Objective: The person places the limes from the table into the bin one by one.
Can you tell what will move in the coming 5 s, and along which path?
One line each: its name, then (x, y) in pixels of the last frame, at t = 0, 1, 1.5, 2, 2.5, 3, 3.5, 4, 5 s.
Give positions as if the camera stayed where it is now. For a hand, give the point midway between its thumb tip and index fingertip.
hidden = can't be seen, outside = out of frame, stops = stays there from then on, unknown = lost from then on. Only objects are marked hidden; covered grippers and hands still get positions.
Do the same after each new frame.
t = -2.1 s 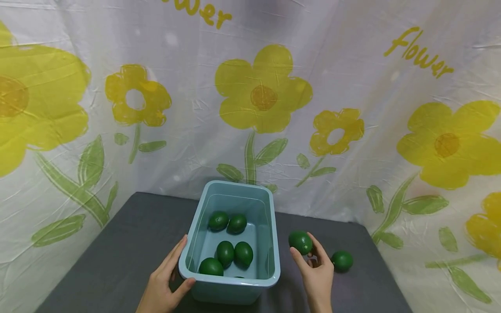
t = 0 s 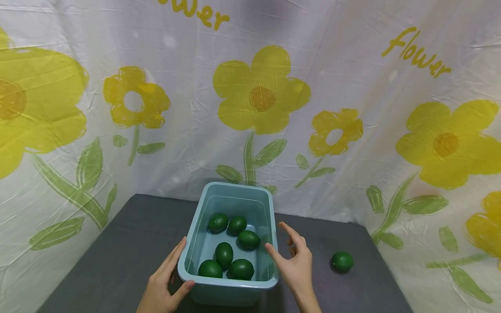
right hand: (269, 232) (297, 244) (313, 250) (325, 256) (336, 260) (337, 263) (338, 260) (338, 261) (331, 262)

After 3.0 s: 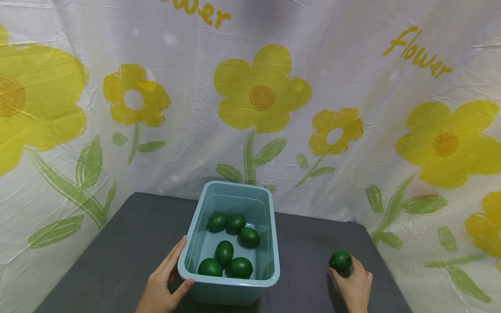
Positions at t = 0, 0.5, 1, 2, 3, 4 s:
green lime: (341, 261) (341, 260) (341, 260) (334, 261) (312, 247) (277, 237)
right hand: (337, 262) (338, 259) (337, 260) (330, 261) (308, 244) (273, 235)

